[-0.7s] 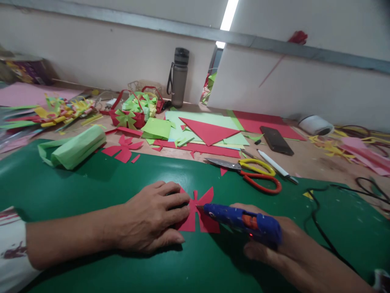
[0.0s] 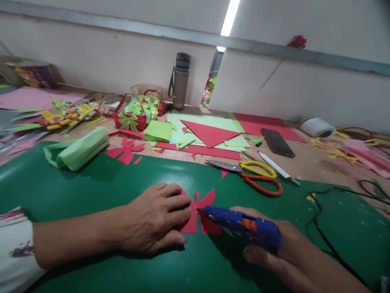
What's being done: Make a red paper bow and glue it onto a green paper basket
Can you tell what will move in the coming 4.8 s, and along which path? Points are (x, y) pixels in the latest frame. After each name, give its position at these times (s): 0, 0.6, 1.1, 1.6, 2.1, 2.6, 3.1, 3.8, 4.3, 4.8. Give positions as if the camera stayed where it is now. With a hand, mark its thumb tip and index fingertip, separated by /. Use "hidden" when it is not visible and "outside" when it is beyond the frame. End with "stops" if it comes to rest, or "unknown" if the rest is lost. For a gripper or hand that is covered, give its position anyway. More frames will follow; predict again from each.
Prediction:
blue hot glue gun: (247, 226) (244, 221) (273, 189) (260, 183) (261, 200) stops
left hand: (191, 248)/(189, 223) (191, 246)/(190, 223) (192, 243)/(192, 226) (188, 236)/(191, 222) (188, 234)/(187, 222) (186, 233)/(186, 222) (185, 231)/(184, 223) (185, 228)/(184, 222) stops
right hand: (239, 240)/(221, 213) (239, 238)/(224, 215) (281, 194)/(268, 167) (281, 186)/(260, 167) (246, 188)/(232, 177) (208, 181)/(214, 194) (207, 200)/(200, 204) (207, 211)/(200, 209) (202, 204)/(207, 201) (204, 207)/(203, 205)

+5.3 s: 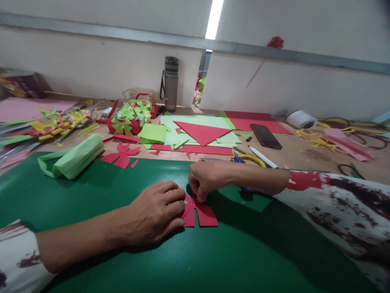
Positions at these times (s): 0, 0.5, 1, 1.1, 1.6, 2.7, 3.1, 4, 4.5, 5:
left hand: (185, 222)/(184, 215) (188, 224)/(187, 215) (190, 225)/(191, 210) (191, 225)/(191, 211) (191, 214)/(194, 210) unknown
right hand: (202, 203)/(199, 199) (202, 202)/(200, 199) (200, 202)/(199, 198) (200, 203)/(199, 199) (202, 203)/(199, 198) (212, 210)/(211, 215) (208, 207)/(211, 216) (205, 206)/(205, 210) (202, 205)/(200, 204) (201, 208)/(201, 205)

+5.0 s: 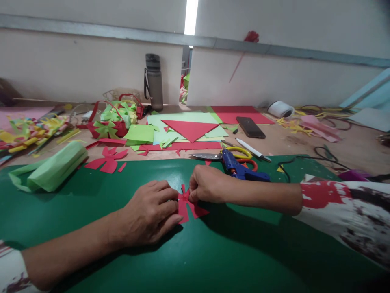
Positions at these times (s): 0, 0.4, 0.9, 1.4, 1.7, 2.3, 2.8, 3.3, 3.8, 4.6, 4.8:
left hand: (181, 217)/(177, 216) (182, 218)/(179, 214) (184, 218)/(181, 212) (185, 218)/(181, 212) (185, 218)/(181, 212) (185, 219)/(185, 208) (188, 220)/(185, 209) (188, 219)/(182, 212) (158, 178)/(167, 177) (165, 199)/(171, 199) (162, 198)/(167, 197)
right hand: (193, 202)/(193, 200) (193, 201)/(193, 198) (191, 201)/(193, 199) (190, 201)/(193, 197) (190, 200)/(193, 198) (190, 198)/(193, 195) (191, 198)/(195, 198) (194, 206)/(192, 199) (192, 217)/(189, 198) (196, 213)/(189, 198) (196, 213)/(189, 198)

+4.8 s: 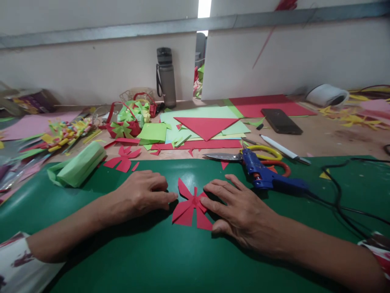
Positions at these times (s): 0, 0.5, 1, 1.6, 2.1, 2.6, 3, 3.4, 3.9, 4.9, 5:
left hand: (172, 203)/(177, 202) (184, 205)/(185, 213) (184, 202)/(181, 212) (187, 201)/(182, 210) (188, 199)/(183, 209) (187, 201)/(182, 209) (187, 201)/(183, 209) (173, 183)/(174, 187) (176, 189)/(177, 187) (194, 196)/(190, 198) (194, 198)/(193, 199)
right hand: (209, 223)/(201, 205) (208, 222)/(200, 205) (208, 222)/(201, 205) (206, 222)/(200, 205) (206, 222)/(201, 205) (202, 236)/(195, 202) (197, 239)/(191, 206) (195, 236)/(191, 207) (196, 238)/(189, 206) stops

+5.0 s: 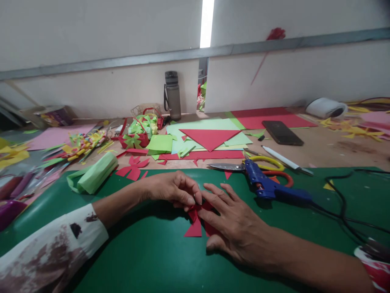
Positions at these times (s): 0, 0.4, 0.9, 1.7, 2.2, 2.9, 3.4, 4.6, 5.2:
left hand: (200, 206)/(199, 207) (200, 212)/(202, 213) (199, 215)/(200, 214) (200, 209)/(196, 208) (192, 204)/(192, 207) (194, 209)/(191, 208) (193, 208)/(192, 209) (193, 190)/(191, 196) (197, 272)/(190, 235)

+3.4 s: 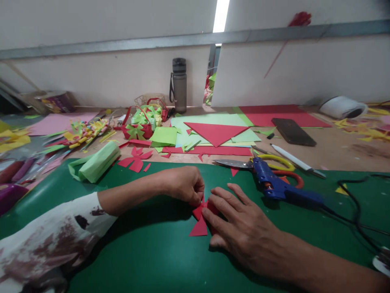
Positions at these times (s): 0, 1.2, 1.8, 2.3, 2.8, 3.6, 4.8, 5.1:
blue hot glue gun: (274, 183) (274, 183) (274, 183) (274, 183) (274, 183) hidden (265, 223) (254, 222)
left hand: (198, 203)/(196, 204) (199, 185)/(197, 191) (201, 270)/(194, 231) (198, 289)/(197, 233) (199, 283)/(198, 232) (196, 281)/(191, 238) (195, 274)/(189, 237) (195, 275)/(188, 237)
right hand: (208, 237)/(202, 214) (206, 238)/(201, 209) (206, 237)/(201, 210) (213, 227)/(205, 213) (248, 204)/(242, 189) unknown

